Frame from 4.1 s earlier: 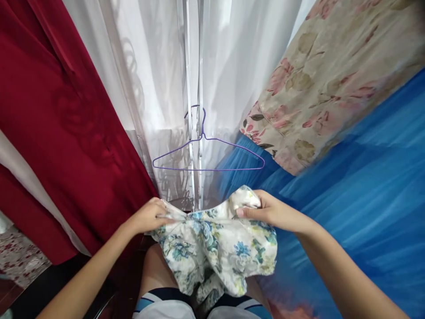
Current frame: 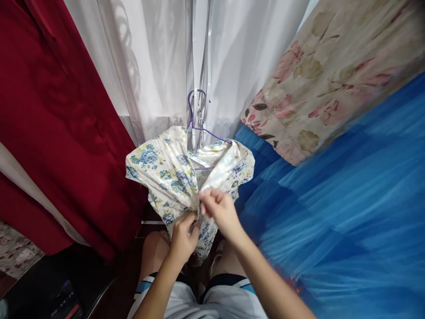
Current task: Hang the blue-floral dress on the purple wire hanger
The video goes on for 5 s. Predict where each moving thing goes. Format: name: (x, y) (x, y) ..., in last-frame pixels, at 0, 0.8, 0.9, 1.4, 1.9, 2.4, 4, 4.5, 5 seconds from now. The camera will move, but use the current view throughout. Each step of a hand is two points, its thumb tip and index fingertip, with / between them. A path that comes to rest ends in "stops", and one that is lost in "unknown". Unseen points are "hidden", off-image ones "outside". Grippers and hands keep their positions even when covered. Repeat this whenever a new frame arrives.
blue-floral dress: (187, 186) (191, 194) (191, 192) (203, 201) (238, 236) (202, 199) (131, 236) (201, 195) (202, 193)
purple wire hanger: (196, 140) (196, 140) (196, 140) (196, 140) (196, 140) (196, 140) (148, 176) (226, 128) (213, 130)
left hand: (198, 224)/(200, 227) (188, 138)/(190, 142) (172, 131)/(176, 135) (173, 175)/(175, 179) (228, 207)/(232, 209) (165, 184)/(165, 187) (173, 138)/(186, 154) (174, 175)/(193, 174) unknown
right hand: (199, 190)/(199, 200) (194, 153)/(198, 161) (194, 159)/(198, 166) (219, 194)/(223, 200) (238, 200)/(236, 211) (219, 140)/(213, 138) (200, 216)/(207, 168) (254, 169)/(262, 138) (267, 194)/(272, 181)

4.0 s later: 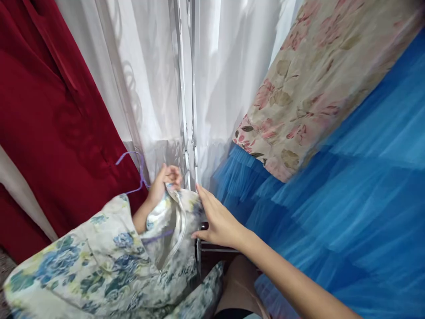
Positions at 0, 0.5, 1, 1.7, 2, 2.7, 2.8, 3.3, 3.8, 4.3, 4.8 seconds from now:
blue-floral dress: (123, 261) (192, 216) (195, 214) (197, 211) (207, 207) (199, 203) (196, 204) (197, 213) (197, 213) (197, 211) (209, 217)
purple wire hanger: (143, 199) (210, 154) (198, 157) stops
left hand: (166, 163)/(179, 177) (167, 198)/(186, 195) unknown
right hand: (192, 238)/(196, 189) (240, 189)/(244, 161) (252, 213)/(253, 200) (193, 247)/(196, 262) (209, 194)/(209, 201) (203, 179)/(203, 188) (201, 170)/(199, 178) (199, 180)/(199, 190) (194, 170)/(193, 185) (193, 176)/(196, 185) (217, 208)/(220, 219)

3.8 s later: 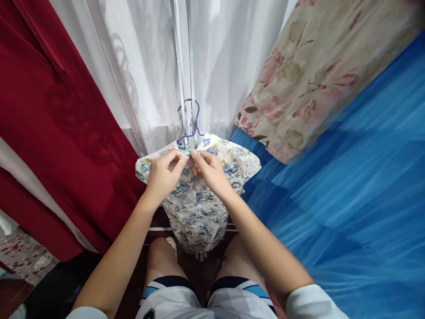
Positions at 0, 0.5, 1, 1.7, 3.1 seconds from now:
blue-floral dress: (196, 193) (196, 191) (209, 198) (217, 238) (179, 196)
left hand: (187, 158)/(188, 162) (180, 145)/(181, 150) (168, 182)/(168, 186) (209, 216)/(215, 213) (143, 159)/(155, 153)
right hand: (192, 151)/(192, 166) (192, 158)/(195, 167) (217, 190)/(219, 200) (212, 210)/(212, 220) (203, 169)/(206, 176)

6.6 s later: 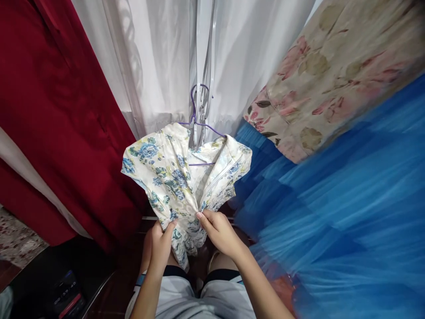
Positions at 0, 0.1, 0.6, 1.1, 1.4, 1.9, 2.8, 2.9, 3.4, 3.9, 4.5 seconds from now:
blue-floral dress: (186, 184) (186, 184) (190, 181) (191, 186) (188, 178) (212, 202) (246, 234) (246, 214) (204, 199) (193, 175) (199, 184)
right hand: (199, 215)/(205, 230) (200, 216)/(203, 230) (204, 146)/(200, 155) (195, 146)/(193, 158) (194, 161)/(194, 173) (217, 186)/(215, 197) (254, 185)/(250, 191) (258, 166)/(257, 169) (218, 140)/(213, 142) (216, 142)/(212, 142) (221, 142)/(216, 149)

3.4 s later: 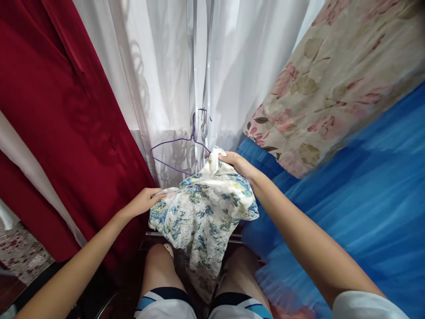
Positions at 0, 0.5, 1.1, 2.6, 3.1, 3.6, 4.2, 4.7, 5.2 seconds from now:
blue-floral dress: (205, 215) (195, 190) (200, 200) (187, 213) (195, 214) (199, 202) (193, 202) (198, 209) (201, 202)
purple wire hanger: (186, 152) (186, 152) (186, 152) (222, 158) (207, 157) (209, 153) stops
left hand: (167, 196)/(165, 199) (153, 153)/(156, 154) (164, 141)/(170, 137) unknown
right hand: (216, 158)/(212, 159) (214, 159)/(211, 159) (219, 158)/(216, 165) (248, 191)/(261, 155) (246, 195)/(243, 167) (204, 220)/(213, 233) (209, 223)/(211, 232) (204, 226)/(207, 238) (215, 196)/(213, 202)

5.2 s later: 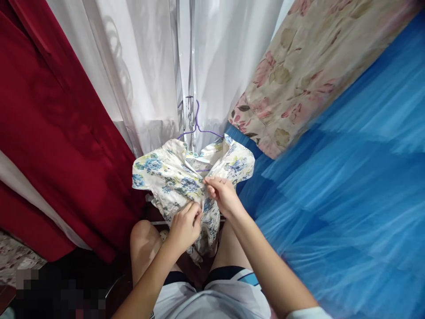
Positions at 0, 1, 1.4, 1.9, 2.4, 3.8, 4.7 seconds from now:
blue-floral dress: (193, 186) (198, 169) (209, 183) (216, 216) (206, 214) (198, 191) (195, 196)
left hand: (198, 215)/(200, 219) (140, 142)/(144, 145) (175, 171)/(174, 176) (227, 186)/(228, 189) (176, 210)/(170, 211) (165, 149)/(163, 152) (148, 150)/(148, 160)
right hand: (205, 178)/(204, 185) (196, 168)/(201, 174) (224, 177)/(226, 184) (214, 206)/(211, 199) (221, 182)/(223, 187) (224, 153)/(232, 138) (227, 158)/(237, 147)

